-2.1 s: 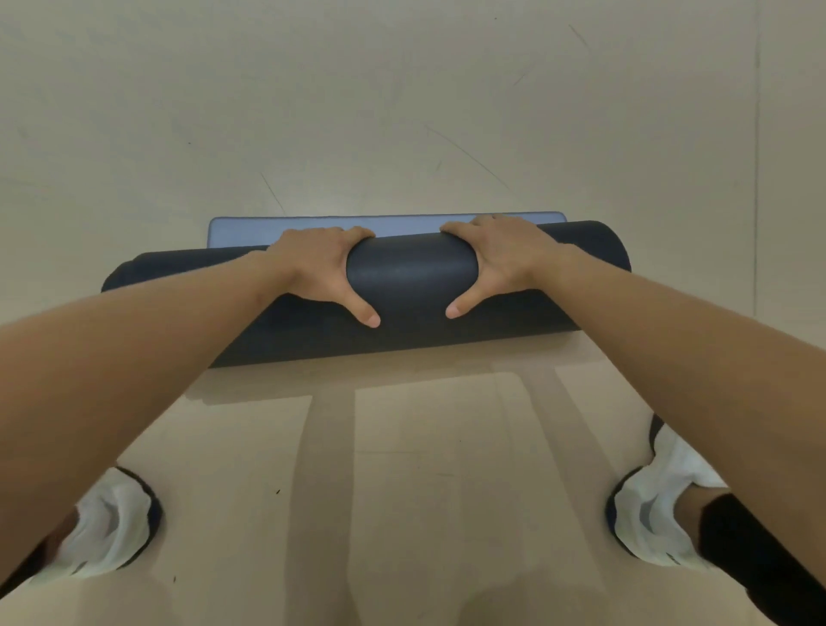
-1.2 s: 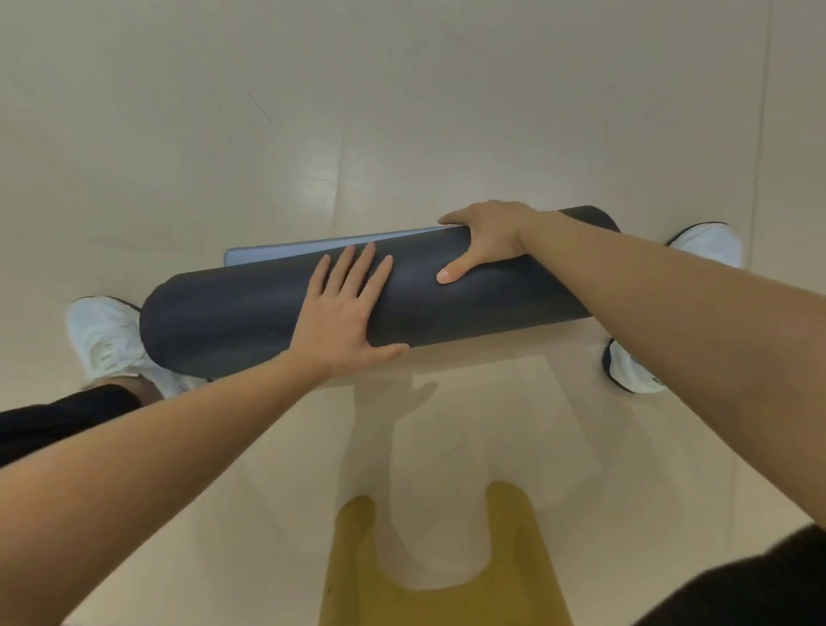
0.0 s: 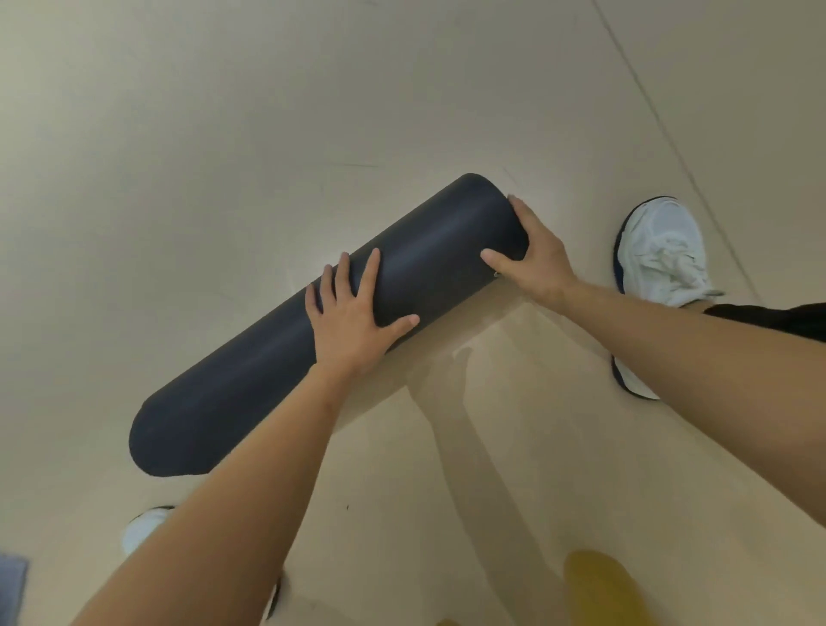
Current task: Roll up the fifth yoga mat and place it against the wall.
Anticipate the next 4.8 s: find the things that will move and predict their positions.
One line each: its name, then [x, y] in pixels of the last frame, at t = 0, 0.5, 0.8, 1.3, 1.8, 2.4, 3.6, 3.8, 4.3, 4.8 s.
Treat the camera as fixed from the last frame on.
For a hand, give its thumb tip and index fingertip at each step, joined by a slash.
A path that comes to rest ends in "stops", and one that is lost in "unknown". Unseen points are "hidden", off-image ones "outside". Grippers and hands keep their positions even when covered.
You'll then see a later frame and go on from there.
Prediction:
dark rolled yoga mat: [329, 325] [322, 324] [317, 318] [241, 362] outside outside outside outside outside hidden
left hand: [416, 313]/[372, 250] [421, 333]/[363, 245] [405, 315]/[356, 231] [418, 340]/[315, 288] [182, 490]/[30, 390] outside outside outside unknown
right hand: [485, 251]/[515, 197] [459, 269]/[488, 191] [463, 254]/[478, 182] [389, 281]/[415, 231] outside [120, 538]/[178, 389] outside outside outside unknown

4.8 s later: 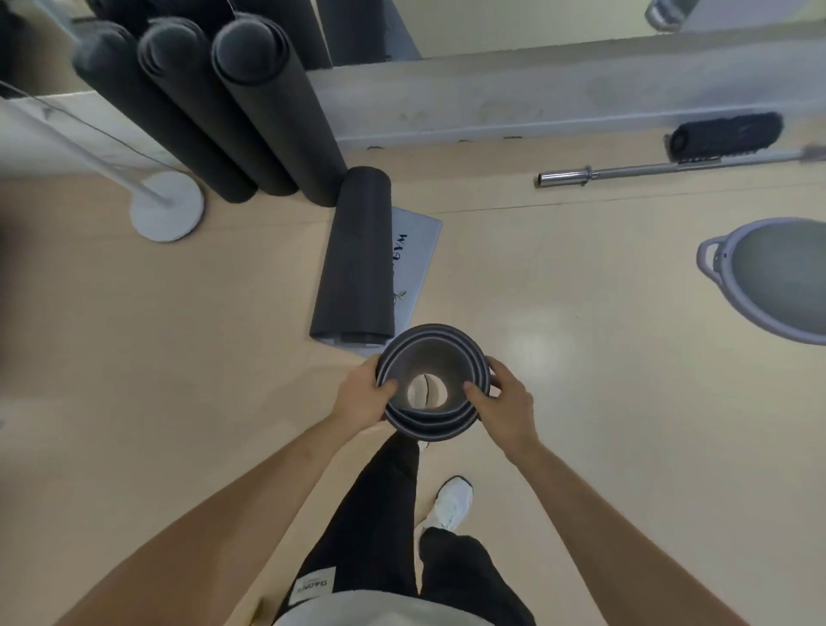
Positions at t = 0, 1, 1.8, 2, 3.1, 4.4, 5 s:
dark rolled yoga mat: [432, 382] [455, 165] [454, 116] [449, 117] [477, 99] stops
dark rolled yoga mat with lettering: [361, 262] [361, 262] [361, 262] [361, 262] [361, 262] [355, 262] [346, 274]
left hand: [390, 381]/[394, 364] [433, 76]/[426, 71] [435, 16]/[420, 10] [432, 18]/[410, 22] [394, 179]/[391, 182] [367, 337]/[361, 336] [339, 346]/[339, 344]
right hand: [465, 384]/[476, 355] [489, 58]/[482, 25] [475, 38]/[483, 30] [473, 32]/[480, 42] [439, 144]/[442, 147] [367, 317]/[333, 331] [340, 319]/[309, 335]

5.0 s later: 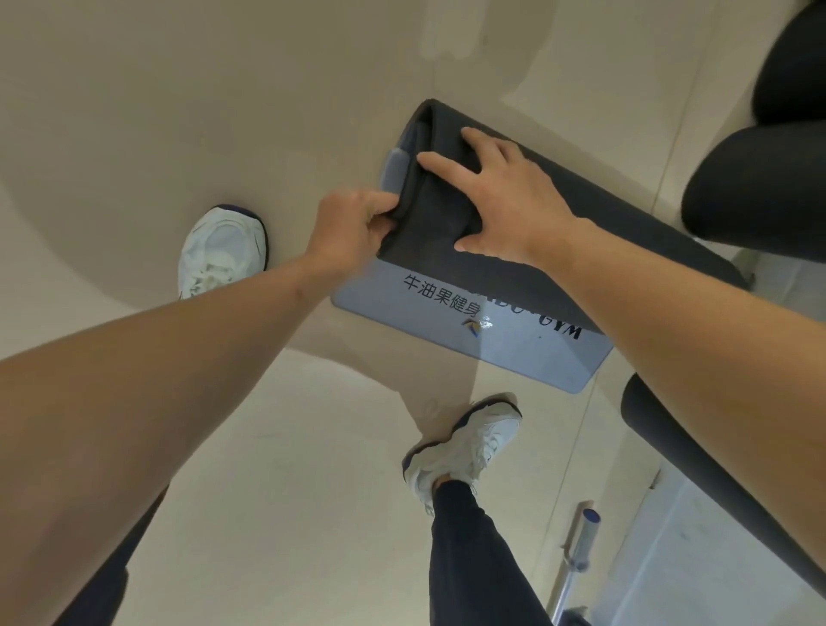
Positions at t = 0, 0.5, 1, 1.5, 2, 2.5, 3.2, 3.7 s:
dark rolled yoga mat with lettering: [549, 232] [531, 235] [540, 263] [696, 313] outside outside outside outside
left hand: [383, 226]/[391, 223] [350, 258]/[347, 270] [377, 277]/[379, 280] [541, 350]/[530, 334] outside outside outside outside
right hand: [458, 250]/[427, 146] [432, 255]/[405, 163] [437, 288]/[439, 195] [607, 403]/[666, 372] outside outside outside outside

